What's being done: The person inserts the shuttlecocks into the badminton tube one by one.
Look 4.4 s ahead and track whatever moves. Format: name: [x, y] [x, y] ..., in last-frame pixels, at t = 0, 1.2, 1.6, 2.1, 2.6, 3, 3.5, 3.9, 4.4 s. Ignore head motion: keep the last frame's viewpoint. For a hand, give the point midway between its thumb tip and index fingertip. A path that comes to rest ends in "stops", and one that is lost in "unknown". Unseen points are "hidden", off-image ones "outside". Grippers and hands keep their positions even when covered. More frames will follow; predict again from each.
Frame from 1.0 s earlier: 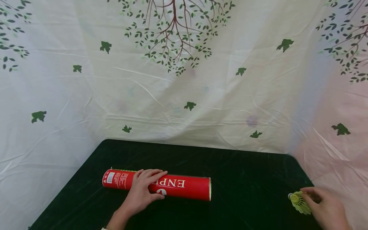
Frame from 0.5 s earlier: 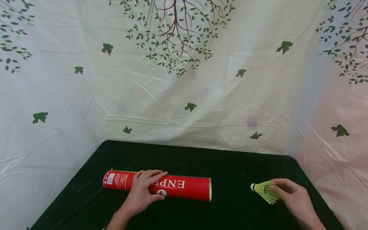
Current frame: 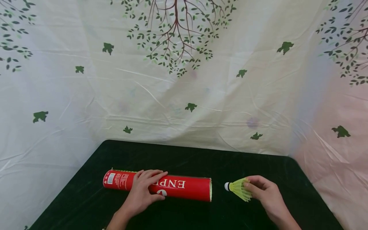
yellow-green shuttlecock: [239, 188] [216, 192] [217, 191] [215, 190] [216, 189] [213, 190] stops
right hand: [245, 180] [219, 179] [224, 179] [222, 183] [221, 180] [217, 181] [214, 182] stops

